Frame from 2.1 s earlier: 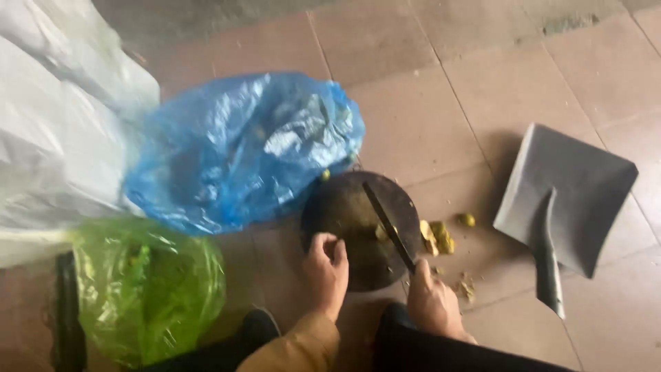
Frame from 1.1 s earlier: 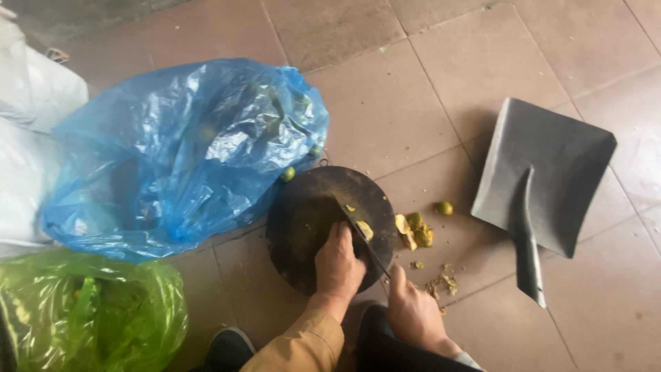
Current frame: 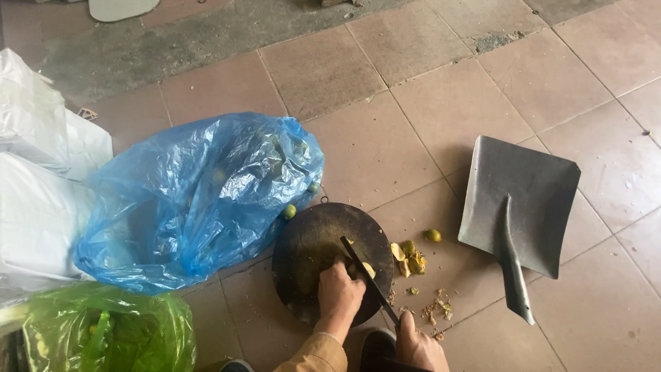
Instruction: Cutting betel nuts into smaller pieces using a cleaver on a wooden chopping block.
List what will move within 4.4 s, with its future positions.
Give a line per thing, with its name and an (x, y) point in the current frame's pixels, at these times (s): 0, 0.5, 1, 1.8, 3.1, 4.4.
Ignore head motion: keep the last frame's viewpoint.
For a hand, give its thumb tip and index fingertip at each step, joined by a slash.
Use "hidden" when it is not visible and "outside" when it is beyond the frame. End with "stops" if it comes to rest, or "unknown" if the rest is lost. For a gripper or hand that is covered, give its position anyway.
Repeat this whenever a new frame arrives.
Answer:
dark steel cleaver: (370, 280) (361, 261) (400, 256) (354, 281) (370, 269) (445, 301)
cut green betel nut: (364, 270) (371, 269) (371, 250) stops
green betel nut: hidden hidden hidden (332, 279) (327, 283) (383, 302)
left hand: (355, 279)/(354, 274) (370, 290)/(367, 283) (365, 256)/(357, 254) (341, 282)/(335, 272) (327, 292)/(321, 288) (386, 312)/(391, 301)
right hand: (400, 337)/(405, 333) (395, 321)/(395, 311) (415, 308)/(421, 315) (387, 330)/(392, 329) (391, 324)/(398, 320) (449, 355)/(455, 362)

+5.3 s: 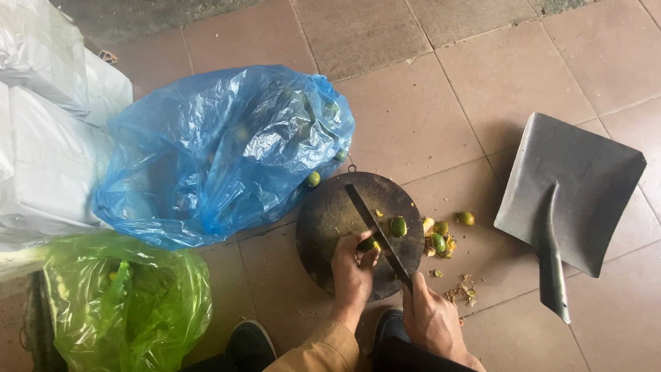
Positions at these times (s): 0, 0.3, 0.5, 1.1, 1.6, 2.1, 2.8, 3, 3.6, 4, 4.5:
dark steel cleaver: (378, 235) (377, 234) (377, 235) (377, 232) (373, 227) (379, 233) (385, 232) (385, 232) (394, 229) (399, 233) (379, 243)
green betel nut: (368, 245) (366, 244) (366, 243) (367, 243) (371, 240) (380, 239) (382, 242) (383, 254) (396, 243) (402, 246) (387, 251)
left hand: (376, 249)/(371, 232) (375, 249)/(369, 232) (374, 248)/(366, 239) (376, 248)/(370, 240) (378, 256)/(372, 236) (381, 253)/(379, 238) (381, 258)/(381, 235) (373, 261)/(371, 238) (357, 285)/(357, 272) (362, 294)/(363, 275) (385, 262)/(373, 249)
right hand: (404, 290)/(410, 285) (402, 289)/(409, 289) (404, 291)/(411, 291) (402, 289)/(411, 292) (399, 282)/(409, 287) (416, 294)/(417, 291) (413, 292)/(420, 286) (411, 293)/(423, 261) (428, 292)/(427, 283) (438, 292)/(436, 260) (421, 301)/(420, 297)

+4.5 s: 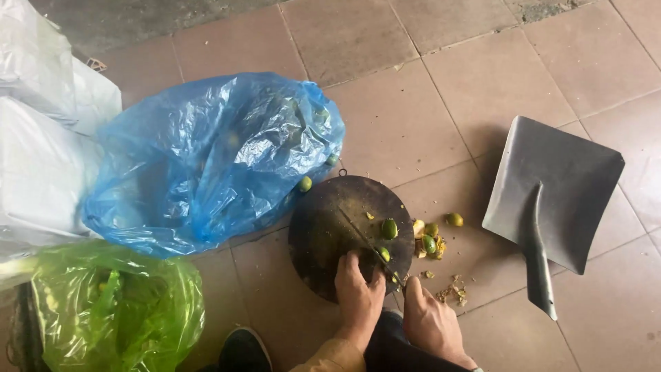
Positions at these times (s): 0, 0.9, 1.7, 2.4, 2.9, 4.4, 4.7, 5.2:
dark steel cleaver: (372, 248) (376, 246) (383, 237) (388, 235) (379, 243) (398, 227) (378, 239) (374, 243)
green betel nut: (380, 255) (381, 255) (364, 261) (371, 253) (365, 250) stops
left hand: (378, 267)/(366, 254) (382, 263)/(377, 253) (367, 267)/(368, 263) (366, 258)/(366, 247) (370, 247)/(368, 244) (360, 252)/(370, 250) (365, 248)/(364, 246) (367, 244)/(365, 244)
right hand: (414, 304)/(413, 300) (419, 309)/(415, 300) (403, 286)/(407, 274) (409, 289)/(418, 290) (405, 295)/(410, 295) (416, 288)/(418, 289) (403, 293)/(407, 287) (402, 299)/(404, 289)

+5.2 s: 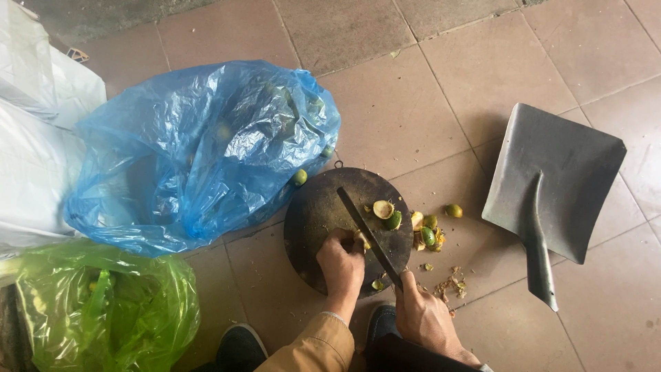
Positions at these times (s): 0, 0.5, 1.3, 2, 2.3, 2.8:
green betel nut: (360, 240) (362, 238) (363, 233) (376, 231) (373, 242) (368, 244)
left hand: (361, 237)/(359, 238) (360, 235)/(359, 236) (352, 251)/(345, 240) (286, 237)/(284, 231) (301, 245)/(294, 236) (363, 252)/(367, 254)
right hand: (398, 292)/(400, 282) (407, 300)/(404, 296) (404, 298)/(397, 290) (407, 295)/(414, 290) (415, 308)/(411, 280) (409, 297)/(410, 295)

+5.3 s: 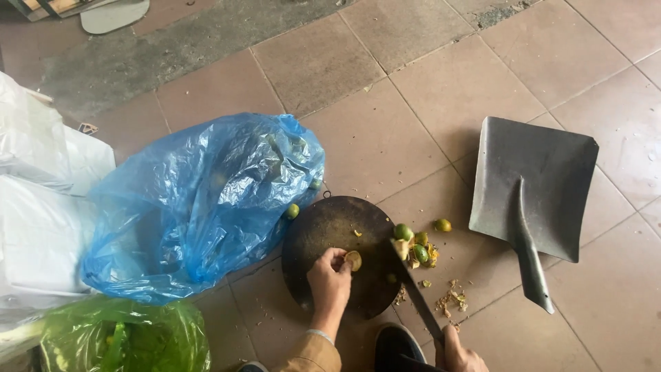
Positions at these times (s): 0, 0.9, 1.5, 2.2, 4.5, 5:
dark steel cleaver: (415, 291) (377, 270) (374, 265) (375, 262) (385, 278) (371, 269)
green betel nut: (352, 260) (359, 260) (356, 260) (374, 264) hidden hidden
yellow-green betel nut: (292, 211) (292, 211) (292, 211) (292, 211) (348, 265) (343, 273)
left hand: (350, 262)/(349, 257) (359, 264)/(358, 259) (357, 269)/(357, 260) (297, 279)/(293, 272) (350, 277)/(345, 259) (350, 286)/(340, 265)
right hand: (438, 338)/(445, 345) (408, 322)/(418, 326) (408, 312)/(414, 316) (411, 315)/(412, 302) (408, 329)/(413, 321) (397, 324)/(399, 319)

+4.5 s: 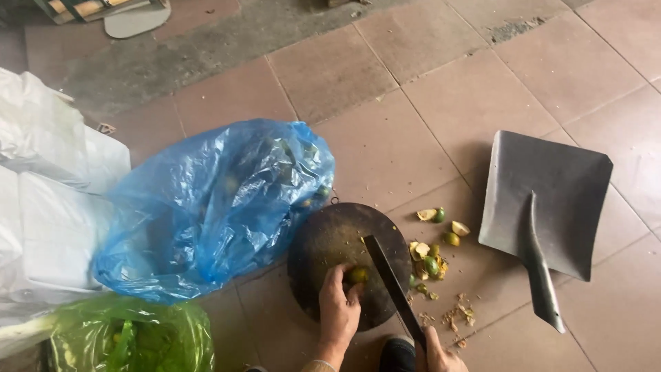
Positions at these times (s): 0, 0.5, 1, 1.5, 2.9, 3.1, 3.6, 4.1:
dark steel cleaver: (393, 289) (379, 280) (369, 268) (369, 265) (371, 261) (378, 261) (379, 263) (383, 259)
yellow-green betel nut: (357, 275) (353, 283) (369, 275) (366, 275) (367, 272) (370, 272) (372, 269) (387, 270)
left hand: (359, 286)/(355, 268) (358, 296)/(350, 274) (369, 285)/(370, 274) (368, 285)/(365, 267) (374, 281)/(367, 271) (378, 280)/(371, 273) (377, 280)/(376, 274) (326, 291)/(317, 270)
right hand: (416, 343)/(421, 335) (404, 337)/(407, 332) (402, 320)/(405, 319) (401, 317)/(403, 305) (408, 319)/(411, 315) (414, 323)/(421, 318) (416, 318)/(421, 321) (428, 325)/(425, 309)

